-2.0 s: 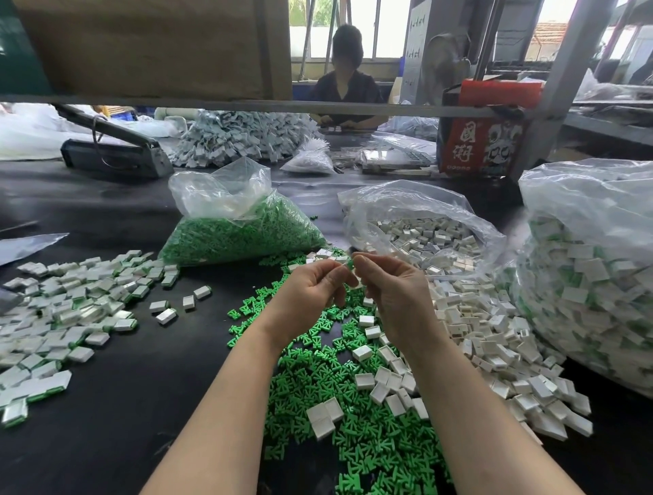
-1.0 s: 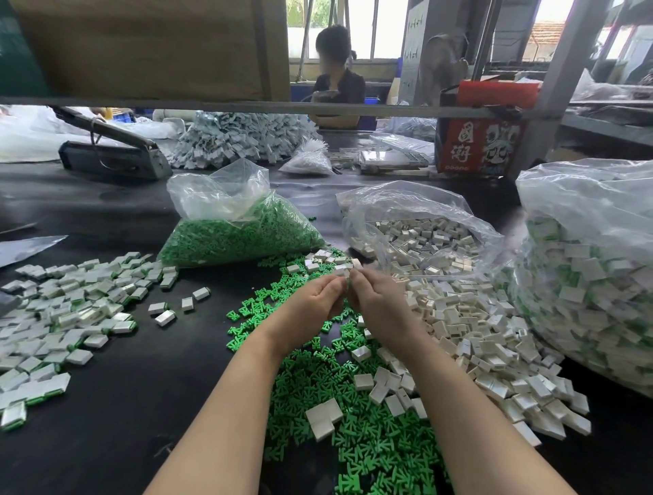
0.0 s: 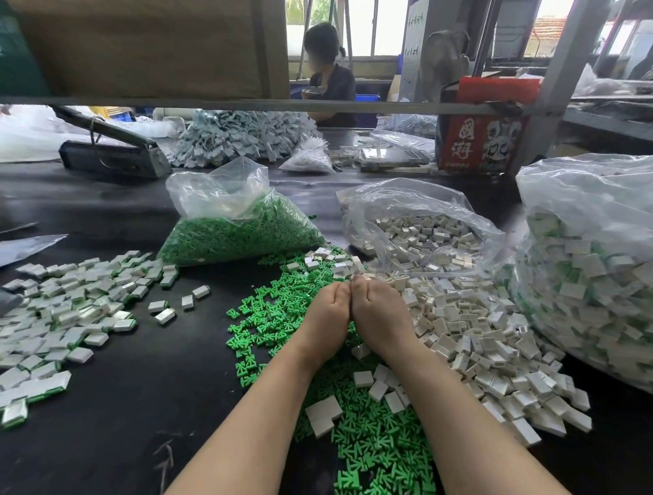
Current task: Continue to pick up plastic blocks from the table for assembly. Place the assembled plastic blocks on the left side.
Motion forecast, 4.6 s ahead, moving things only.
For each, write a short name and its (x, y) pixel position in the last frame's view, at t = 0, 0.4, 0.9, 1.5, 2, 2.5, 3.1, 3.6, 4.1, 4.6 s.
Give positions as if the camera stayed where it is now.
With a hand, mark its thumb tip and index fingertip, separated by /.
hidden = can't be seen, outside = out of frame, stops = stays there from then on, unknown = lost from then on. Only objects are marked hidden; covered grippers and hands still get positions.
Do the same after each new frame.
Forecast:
white plastic block shell: hidden hidden hidden (348, 272) (337, 278) (306, 274) (318, 278) (313, 283) (353, 375) outside
left hand: (347, 280)/(368, 292) (345, 281)/(365, 296) (345, 282)/(365, 297) (348, 273)/(357, 293) (330, 272)/(342, 280) (305, 271)/(311, 270) (322, 286)/(316, 271) (324, 298)/(321, 279) (392, 432)/(381, 424) (370, 356)/(361, 337)
right hand: (355, 272)/(349, 305) (354, 272)/(348, 304) (354, 272)/(347, 303) (359, 265)/(345, 293) (348, 273)/(343, 291) (270, 458)/(289, 466) (355, 312)/(348, 314) (339, 321)/(337, 319) (362, 291)/(361, 291) (366, 287)/(366, 285)

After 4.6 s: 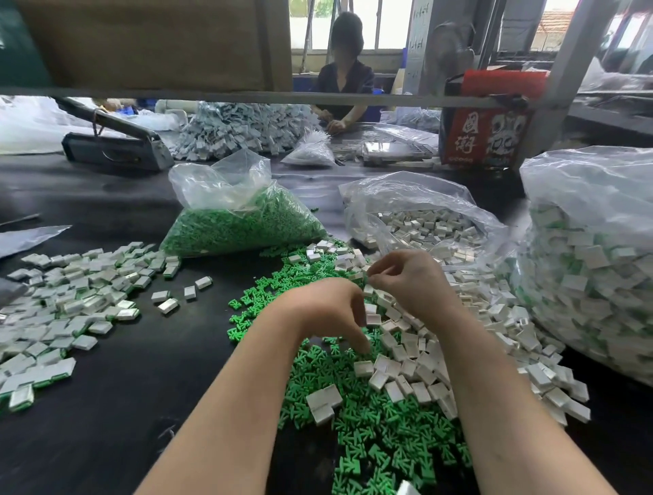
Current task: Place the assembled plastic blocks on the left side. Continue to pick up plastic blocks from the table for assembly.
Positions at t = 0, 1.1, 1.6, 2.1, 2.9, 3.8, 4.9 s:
white plastic block shell: hidden (330, 244) (343, 246) (347, 251) (350, 260) (350, 272) hidden
small green plastic clip: hidden (363, 245) (353, 243) (353, 246) hidden (352, 270) hidden
left hand: (371, 347)/(363, 328) (335, 248)/(334, 239) (342, 252)/(343, 244) (348, 257)/(345, 250) (356, 269)/(365, 287) (351, 279)/(339, 292) (349, 276)/(349, 294)
right hand: (368, 279)/(368, 278) (363, 254)/(363, 245) (360, 244)/(359, 242) (357, 246)/(356, 252) (355, 253)/(355, 276) (353, 274)/(364, 289) (351, 261)/(348, 298)

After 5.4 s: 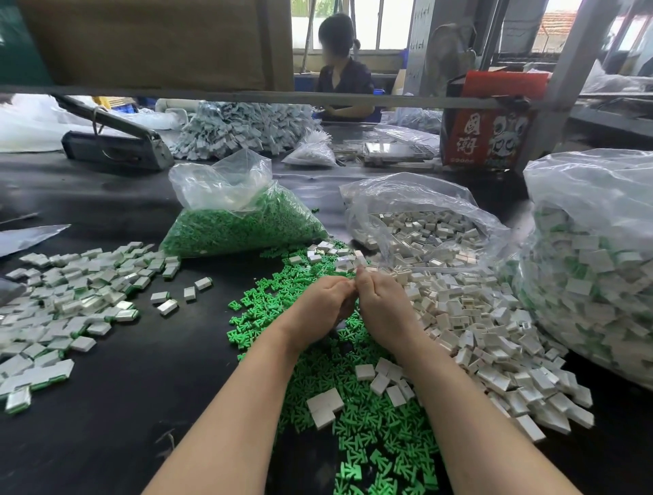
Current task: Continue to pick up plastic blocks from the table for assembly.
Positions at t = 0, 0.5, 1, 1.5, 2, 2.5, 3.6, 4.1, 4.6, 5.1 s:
white plastic block shell: hidden hidden hidden hidden hidden (356, 272) hidden (357, 256) (355, 255) (341, 253)
left hand: (353, 280)/(366, 294) (354, 284)/(365, 304) (350, 281)/(351, 306) (351, 282)/(355, 303) (352, 286)/(361, 304) (353, 266)/(364, 281) (353, 266)/(360, 264) (361, 262)/(355, 272) (355, 264)/(354, 276) (333, 252)/(332, 251)
right hand: (358, 263)/(358, 301) (357, 268)/(352, 301) (351, 267)/(351, 306) (350, 268)/(353, 311) (350, 271)/(352, 311) (385, 245)/(367, 281) (361, 244)/(326, 273) (353, 255)/(333, 277) (354, 254)/(340, 288) (365, 256)/(363, 284)

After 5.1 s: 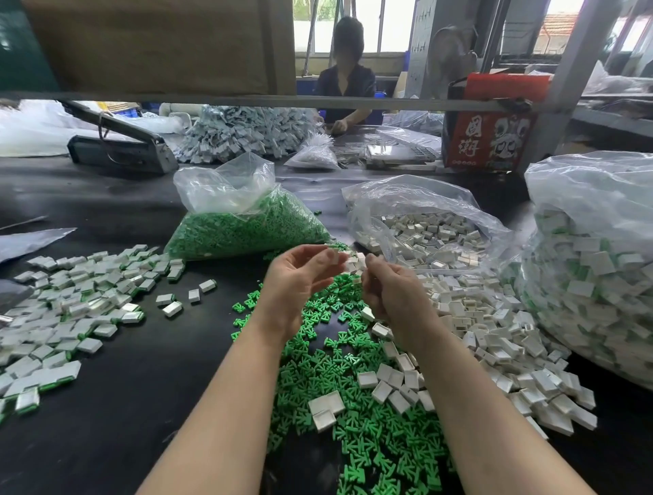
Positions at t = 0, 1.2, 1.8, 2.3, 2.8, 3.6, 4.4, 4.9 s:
white plastic block shell: (344, 255) (170, 303) stops
white plastic block shell: hidden hidden (323, 260) (322, 260) (330, 260) (331, 256) (347, 260) (348, 261)
small green plastic clip: hidden hidden hidden (342, 268) (342, 257) (354, 255) stops
left hand: (336, 254)/(334, 254) (344, 271)/(335, 273) (324, 264)/(326, 250) (316, 262)/(317, 254) (325, 268)/(329, 249) (328, 265)/(331, 254) (351, 266)/(350, 257) (352, 269)/(349, 260)
right hand: (367, 258)/(365, 286) (344, 289)/(348, 285) (334, 316)/(341, 312) (351, 271)/(344, 267) (349, 265)/(346, 254) (359, 261)/(349, 246) (358, 253)/(357, 249) (354, 257)/(352, 262)

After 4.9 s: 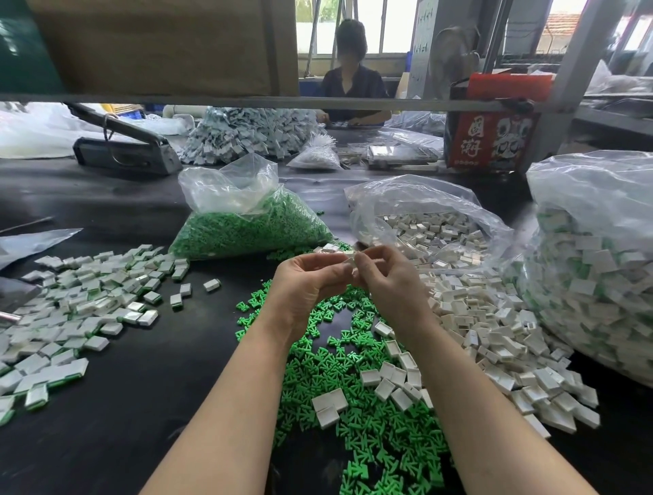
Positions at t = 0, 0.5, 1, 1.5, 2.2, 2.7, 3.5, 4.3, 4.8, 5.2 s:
left hand: (355, 268)/(352, 259) (352, 276)/(349, 300) (358, 275)/(373, 299) (358, 282)/(377, 298) (357, 283)/(374, 300) (360, 264)/(377, 271) (359, 269)/(363, 270) (363, 270)/(362, 278) (365, 273)/(363, 280) (362, 269)/(363, 272)
right hand: (357, 256)/(355, 261) (357, 263)/(356, 287) (365, 258)/(360, 296) (365, 273)/(361, 304) (358, 269)/(359, 307) (380, 251)/(362, 290) (359, 252)/(339, 287) (356, 262)/(345, 293) (352, 267)/(341, 295) (370, 251)/(339, 286)

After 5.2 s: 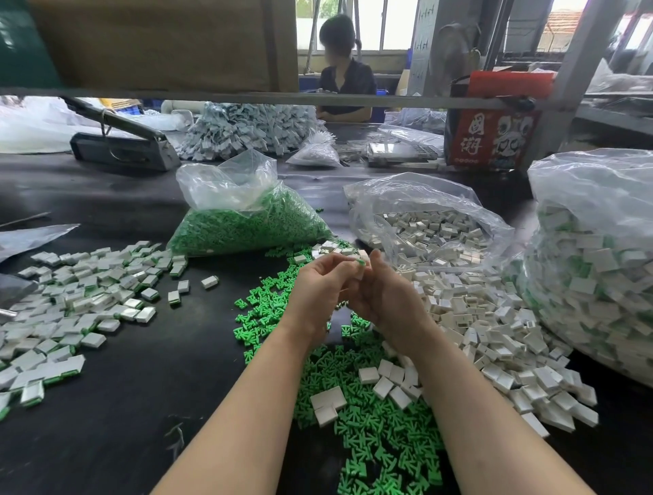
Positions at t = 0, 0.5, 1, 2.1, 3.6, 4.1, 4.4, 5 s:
white plastic block shell: (358, 260) hidden hidden (185, 291) stops
white plastic block shell: hidden hidden hidden (323, 281) (335, 257) (339, 258) (346, 258) (346, 261)
left hand: (362, 267)/(363, 270) (274, 266)/(268, 254) (206, 293)/(185, 272) (330, 264)/(326, 266) (335, 269)/(337, 250) (339, 266)/(340, 252) (340, 264)/(343, 253) (345, 268)/(345, 255)
right hand: (370, 249)/(339, 283) (360, 263)/(358, 285) (336, 301)/(334, 297) (330, 286)/(341, 262) (355, 262)/(358, 250) (361, 258)/(355, 245) (359, 259)/(356, 252) (358, 259)/(357, 253)

